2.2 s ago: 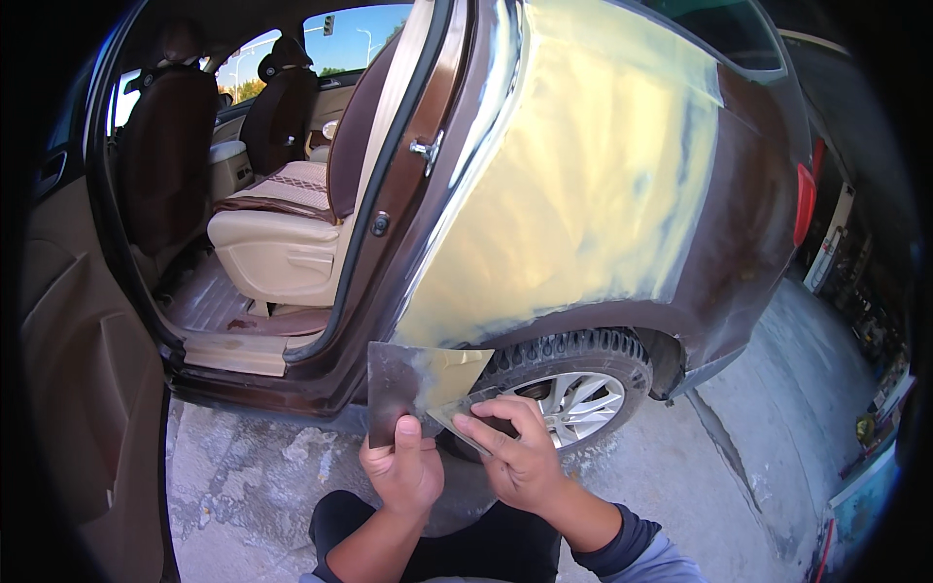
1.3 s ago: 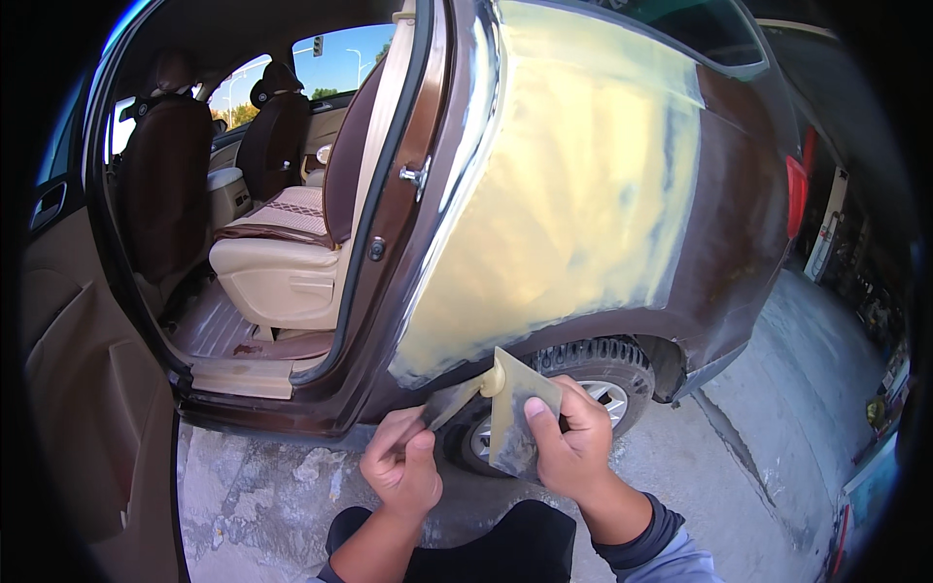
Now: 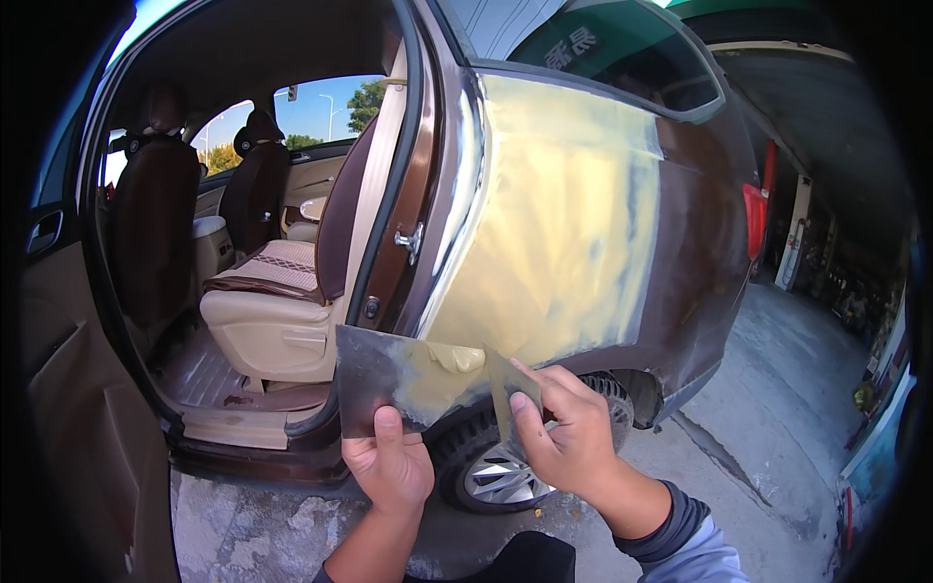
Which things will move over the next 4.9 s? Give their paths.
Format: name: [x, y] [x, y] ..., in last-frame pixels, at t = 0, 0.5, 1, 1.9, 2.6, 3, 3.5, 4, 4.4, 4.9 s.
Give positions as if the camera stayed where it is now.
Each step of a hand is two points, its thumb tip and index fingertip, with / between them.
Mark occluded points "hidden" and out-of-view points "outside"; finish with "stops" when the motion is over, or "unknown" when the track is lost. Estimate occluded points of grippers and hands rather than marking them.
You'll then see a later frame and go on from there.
large metal putty scraper: [404, 379] [382, 366] [388, 372] [388, 376] [383, 377] stops
small metal putty spreader: [509, 394] [569, 310] [526, 141] [514, 140] [519, 167] [516, 191] [508, 231] [501, 267] [578, 194] [550, 153]
left hand: [385, 414]/[368, 372] [355, 377]/[353, 349] [363, 365]/[369, 351] [363, 369]/[365, 353] stops
right hand: [520, 398]/[511, 368] [587, 271]/[573, 257] [556, 155]/[525, 142] [541, 149]/[515, 139] [544, 181]/[510, 166] [536, 211]/[507, 189] [523, 254]/[494, 228] [518, 292]/[485, 261] [593, 215]/[570, 188] [573, 168]/[548, 148]

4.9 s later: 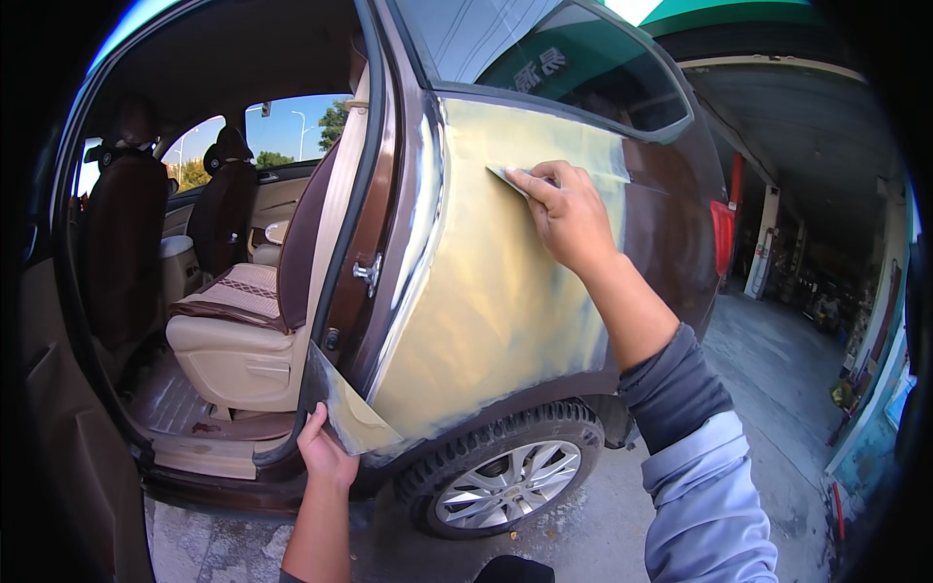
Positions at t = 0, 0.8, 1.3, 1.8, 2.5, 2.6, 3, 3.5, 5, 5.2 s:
small metal putty spreader: [512, 179] [505, 196] [499, 251] [502, 307] [507, 364] [508, 371] [516, 398] [637, 314] [543, 241] [547, 274]
right hand: [535, 195]/[510, 174] [523, 215]/[497, 198] [522, 273]/[488, 247] [509, 335]/[475, 311] [510, 396]/[480, 375] [510, 403]/[480, 382] [514, 429]/[487, 410] [655, 311]/[652, 297] [563, 261]/[536, 243] [559, 298]/[532, 276]

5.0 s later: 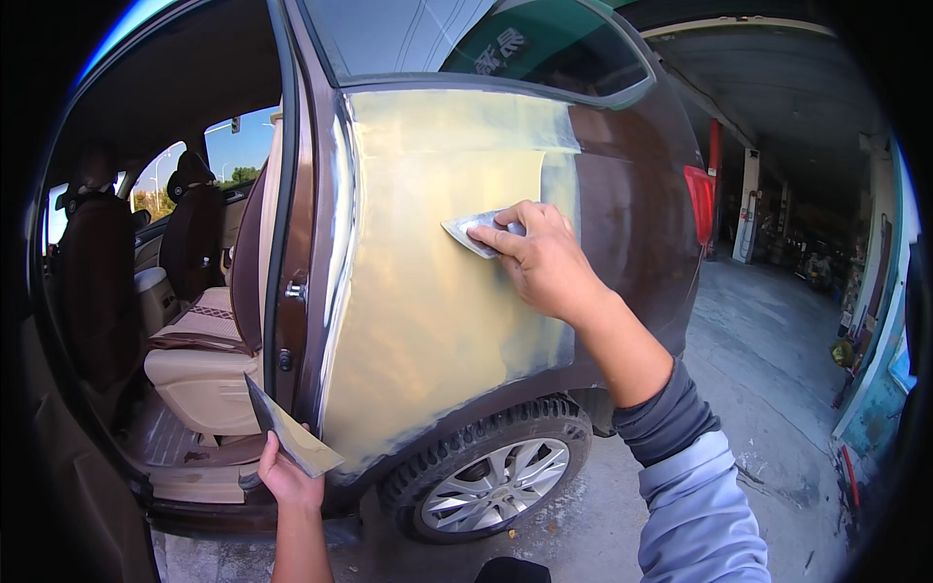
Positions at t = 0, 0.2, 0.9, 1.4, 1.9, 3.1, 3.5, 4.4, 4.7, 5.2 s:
large metal putty scraper: [287, 433] [288, 432] [287, 432] [286, 429] [285, 426] [285, 433] [283, 432] [280, 430] [307, 434] [387, 413]
small metal putty spreader: [483, 232] [491, 267] [485, 357] [503, 394] [566, 187] [515, 248] [512, 301] [506, 387] [523, 393] [510, 437]
left hand: [269, 432]/[280, 417] [269, 432]/[279, 418] [268, 433]/[278, 415] [268, 430]/[278, 412] [266, 427]/[279, 406] [265, 431]/[277, 418] [264, 432]/[277, 418] [262, 433]/[273, 414] [280, 438]/[286, 416] [356, 422]/[348, 390]
right hand: [509, 251]/[475, 234] [509, 292]/[473, 272] [498, 388]/[468, 369] [515, 426]/[483, 411] [584, 210]/[571, 186] [535, 271]/[509, 246] [523, 324]/[499, 305] [515, 413]/[490, 395] [532, 414]/[511, 396] [526, 448]/[504, 440]

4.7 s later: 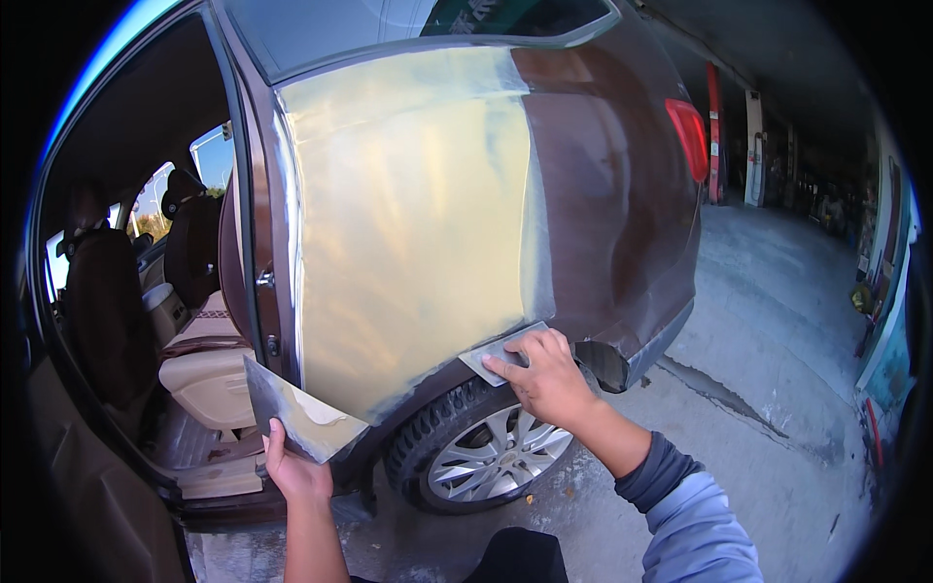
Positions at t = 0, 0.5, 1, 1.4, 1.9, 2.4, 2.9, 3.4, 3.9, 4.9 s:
large metal putty scraper: [297, 414] [355, 384] [324, 398] [324, 405] [334, 408] [344, 410] [353, 411] [407, 412] [394, 405] [364, 426]
small metal putty spreader: [503, 353] [477, 401] [545, 128] [507, 162] [487, 250] [488, 309] [496, 348] [522, 382] [489, 415] [553, 163]
left hand: [272, 420]/[277, 399] [322, 395]/[318, 366] [289, 411]/[300, 387] [291, 418]/[297, 391] [304, 417]/[310, 391] unknown
right hand: [516, 375]/[488, 358] [494, 411]/[472, 404] [563, 149]/[553, 129] [529, 183]/[514, 161] [505, 276]/[485, 250] [499, 334]/[473, 312] [506, 374]/[483, 356] [540, 401]/[520, 383] [496, 426]/[490, 404] [569, 183]/[556, 163]

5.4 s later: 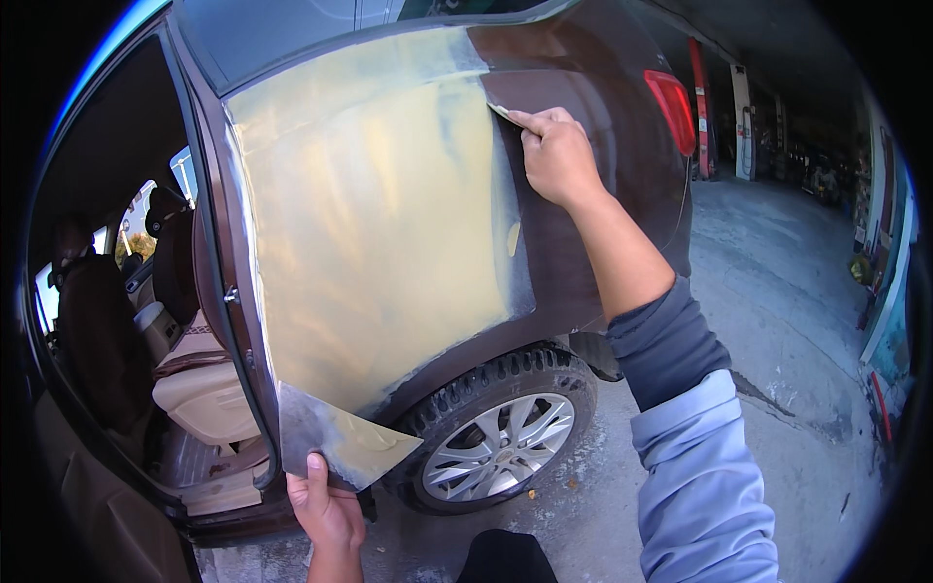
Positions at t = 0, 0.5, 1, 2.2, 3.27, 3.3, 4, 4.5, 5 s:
large metal putty scraper: [338, 439] [348, 439] [352, 437] [361, 443] [358, 446] [359, 447] [401, 500] [375, 498] [320, 490]
small metal putty spreader: [506, 114] [516, 116] [504, 140] [517, 264] [523, 340] [523, 342] [462, 473] [400, 487] [348, 272]
left hand: [311, 457]/[305, 430] [319, 455]/[312, 429] [324, 453]/[316, 426] [333, 454]/[325, 427] [330, 463]/[323, 434] [330, 463]/[323, 434] [370, 493]/[393, 467] [338, 500]/[352, 477] [289, 496]/[301, 474]
right hand: [529, 131]/[510, 118] [542, 132]/[519, 115] [529, 157]/[504, 143] [543, 287]/[507, 265] [534, 360]/[509, 342] [535, 360]/[510, 341] [468, 445]/[450, 436] [422, 494]/[405, 474] [334, 239]/[346, 239]

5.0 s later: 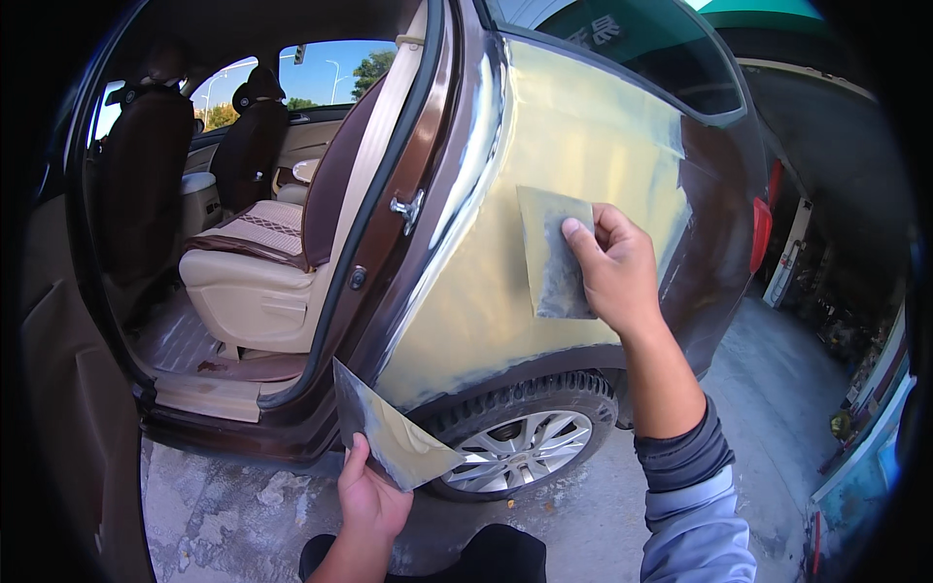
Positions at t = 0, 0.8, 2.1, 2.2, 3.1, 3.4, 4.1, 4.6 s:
large metal putty scraper: [388, 436] [386, 428] [393, 297] [394, 297] [395, 304] [392, 306] stops
small metal putty spreader: [558, 252] [560, 203] [574, 200] [573, 197] [551, 234] [559, 213] [534, 234] [569, 182]
left hand: [350, 433]/[369, 413] [350, 426]/[371, 405] [356, 289]/[383, 264] [356, 288]/[384, 266] [358, 295]/[389, 276] [357, 296]/[387, 277] [354, 300]/[382, 278] [348, 301]/[384, 283]
right hand: [567, 222]/[565, 226] [552, 169]/[563, 174] [566, 154]/[582, 172] [561, 151]/[578, 167] [549, 188]/[568, 209] [561, 172]/[566, 188] [541, 206]/[559, 218] [570, 149]/[585, 169]

